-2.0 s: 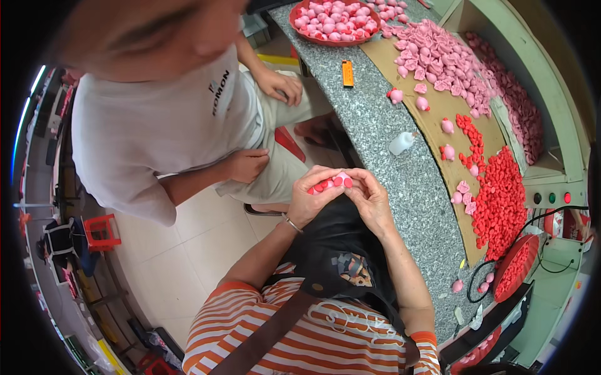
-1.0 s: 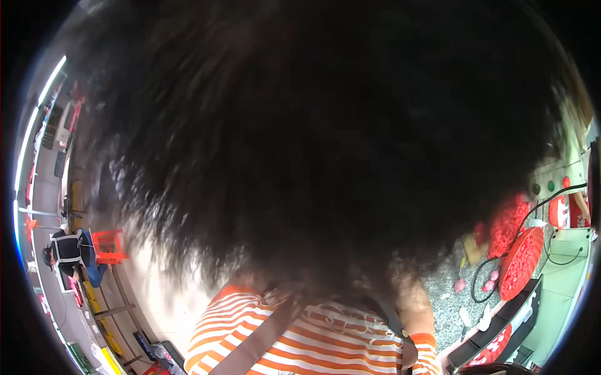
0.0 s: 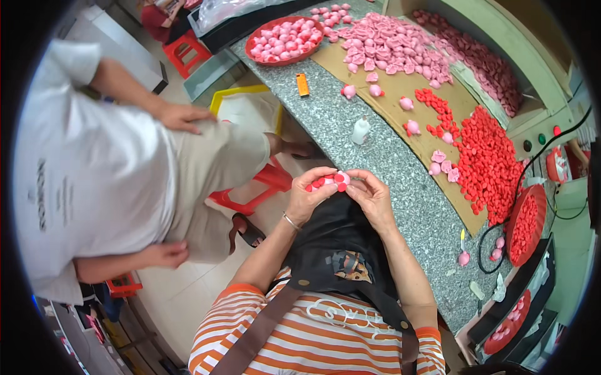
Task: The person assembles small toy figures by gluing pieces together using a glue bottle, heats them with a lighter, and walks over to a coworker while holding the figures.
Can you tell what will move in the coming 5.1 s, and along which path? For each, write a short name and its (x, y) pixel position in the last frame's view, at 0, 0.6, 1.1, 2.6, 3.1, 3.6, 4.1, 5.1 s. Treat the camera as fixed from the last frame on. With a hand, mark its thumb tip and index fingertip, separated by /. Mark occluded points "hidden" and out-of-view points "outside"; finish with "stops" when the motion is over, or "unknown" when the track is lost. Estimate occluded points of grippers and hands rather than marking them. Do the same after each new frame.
pink toy figure with red feet: (341, 180) (354, 181) (378, 186) (437, 197) (444, 199) (445, 197) (436, 198) (398, 188)
pink toy figure with red feet: (315, 186) (326, 181) (351, 179) (418, 178) (427, 178) (429, 174) (417, 178) (369, 187)
left hand: (335, 186)/(334, 171) (346, 183)/(348, 171) (370, 186)/(373, 175) (434, 193)/(438, 185) (443, 196)/(446, 186) (441, 191)/(445, 181) (430, 196)/(437, 189) (388, 198)/(395, 181)
right hand: (347, 188)/(347, 173) (363, 185)/(362, 176) (385, 191)/(384, 181) (439, 204)/(441, 192) (446, 205)/(448, 194) (447, 203)/(448, 193) (441, 204)/(440, 192) (397, 196)/(402, 174)

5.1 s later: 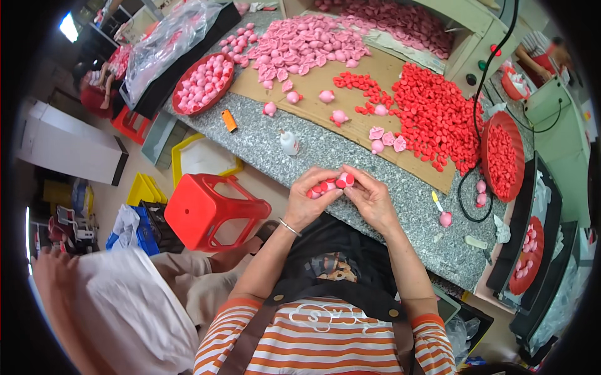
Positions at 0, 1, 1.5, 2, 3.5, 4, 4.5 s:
pink toy figure with red feet: (345, 180) (359, 186) (364, 189) (360, 190) (365, 192) stops
pink toy figure with red feet: (316, 191) (338, 195) (348, 197) (345, 198) hidden hidden hidden
left hand: (339, 193)/(338, 176) (351, 198)/(356, 179) (359, 198)/(362, 182) (355, 197)/(358, 180) (361, 199)/(364, 182) stops
right hand: (346, 188)/(343, 166) (361, 193)/(360, 174) (367, 195)/(367, 179) (364, 197)/(363, 180) stops

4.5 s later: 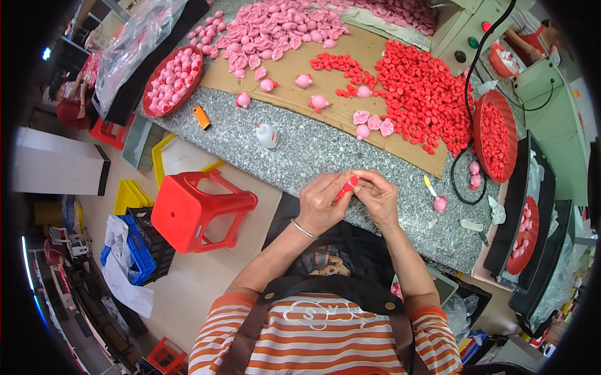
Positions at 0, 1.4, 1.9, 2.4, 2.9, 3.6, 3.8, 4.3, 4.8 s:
pink toy figure with red feet: (352, 182) (352, 180) (356, 168) (355, 169) (353, 168) (356, 163) (348, 165) (349, 168) (358, 164)
pink toy figure with red feet: hidden hidden (328, 182) (325, 183) (319, 180) (318, 177) (318, 178) stops
left hand: (348, 189)/(350, 173) (350, 186)/(351, 170) (353, 182)/(354, 162) (349, 182)/(351, 161) (343, 181)/(342, 160) (342, 178)/(343, 160) (338, 175)/(341, 159) (333, 170)/(347, 160) (342, 184)/(341, 165)
right hand: (354, 187)/(352, 173) (356, 185)/(354, 170) (359, 178)/(362, 160) (356, 180)/(359, 161) (353, 180)/(364, 150) (353, 174)/(357, 156) (344, 178)/(348, 151) (344, 177)/(352, 147) (353, 178)/(359, 158)

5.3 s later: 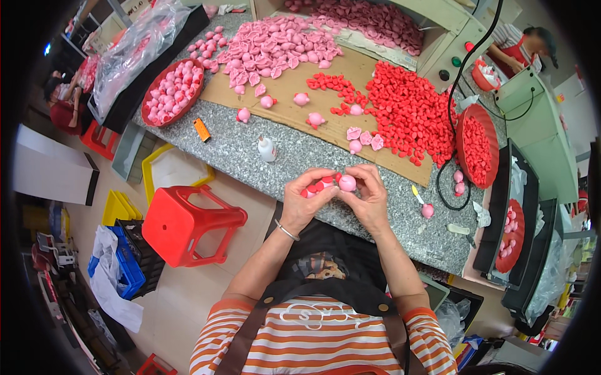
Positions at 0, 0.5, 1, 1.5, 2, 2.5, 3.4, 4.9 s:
pink toy figure with red feet: (347, 183) (343, 181) (340, 185) (341, 181) (284, 119) hidden hidden hidden
pink toy figure with red feet: hidden hidden hidden hidden hidden (266, 184) (332, 187) (332, 182)
pink toy figure with red feet: (310, 190) (313, 195) (308, 190) (310, 187) (280, 192) (250, 196) (310, 199) (310, 194)
left hand: (335, 191)/(334, 174) (340, 191)/(337, 178) (331, 189)/(333, 178) (331, 185)/(333, 174) (311, 207)/(318, 197) (272, 194)/(268, 173) (332, 196)/(333, 178) (329, 192)/(332, 170)
right hand: (339, 191)/(348, 175) (340, 186)/(346, 177) (336, 195)/(339, 174) (336, 191)/(339, 172) (277, 124)/(276, 106) (256, 111)/(257, 96) (338, 196)/(339, 181) (341, 196)/(342, 187)

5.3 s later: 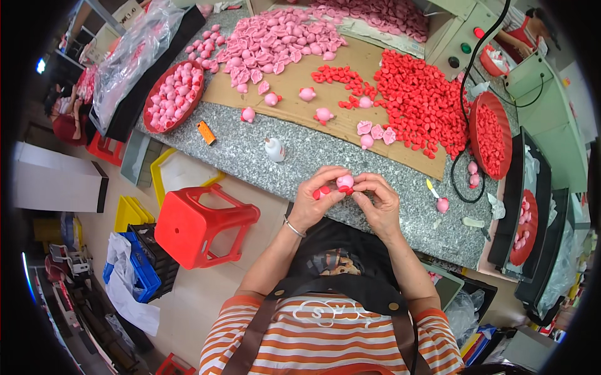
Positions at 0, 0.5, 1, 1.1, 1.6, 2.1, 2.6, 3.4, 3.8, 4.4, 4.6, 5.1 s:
pink toy figure with red feet: hidden hidden hidden hidden hidden hidden hidden hidden (330, 197) (360, 190) (363, 190) (355, 188)
pink toy figure with red feet: (320, 192) (324, 193) (319, 193) (321, 193) (322, 194) (321, 192) (322, 193) (324, 194) (322, 199) (342, 197) (345, 195) (336, 197)
left hand: (344, 194)/(346, 173) (343, 191)/(346, 172) (339, 196)/(342, 181) (340, 196)/(343, 182) (342, 195)/(344, 183) (340, 189)/(343, 179) (339, 182)/(348, 179) (344, 194)/(348, 182) (349, 206)/(352, 180) (363, 203)/(368, 183) (367, 203)/(368, 181) (357, 200)/(357, 178)
right hand: (354, 195)/(354, 188) (352, 197)/(354, 181) (347, 206)/(347, 181) (346, 205)/(349, 181) (348, 204)/(350, 182) (342, 200)/(354, 183) (343, 204)/(351, 184) (348, 201)/(354, 181) (351, 201)/(355, 182) (428, 234)/(437, 229) (442, 229)/(451, 225) (451, 203)/(457, 192)

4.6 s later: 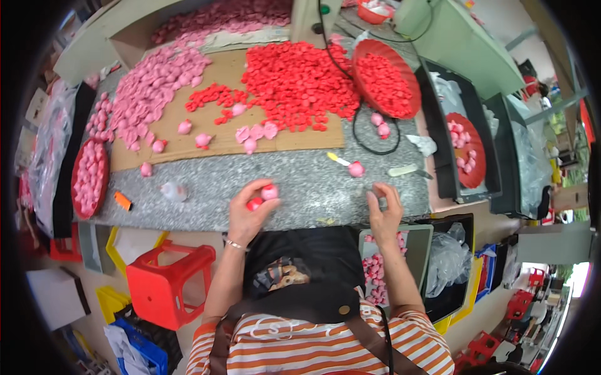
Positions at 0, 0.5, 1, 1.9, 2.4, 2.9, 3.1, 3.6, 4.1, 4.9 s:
white glue bottle: (175, 192) (175, 192) (175, 192) (303, 203) (310, 205) (302, 207) (300, 205) (334, 197) (384, 208) (360, 193)
pink toy figure with red feet: (269, 192) (245, 199) (169, 235) (235, 192) (244, 190) (244, 191) (242, 190) (259, 180) (255, 176) (255, 176)
pink toy figure with red feet: (254, 203) (239, 213) (178, 251) (231, 207) (239, 204) (239, 206) (237, 206) hidden hidden (232, 168)
pink toy figure with red feet: (356, 169) (371, 161) (364, 160) stops
left hand: (279, 202)/(271, 181) (266, 204)/(257, 184) (202, 234)/(182, 217) (258, 199)/(247, 180) (265, 196)/(254, 181) (265, 197)/(253, 183) (264, 198)/(251, 183) (265, 193)/(257, 173) (249, 189)/(233, 158) (127, 189)/(122, 194)
right hand: (372, 193)/(379, 185) (372, 164)/(373, 151) (187, 201)/(185, 163) (302, 212)/(305, 188) (303, 214)/(316, 196) (296, 214)/(305, 196) (294, 214)/(303, 195) (327, 207)/(338, 193) (381, 213)/(386, 199) (357, 200)/(362, 178)

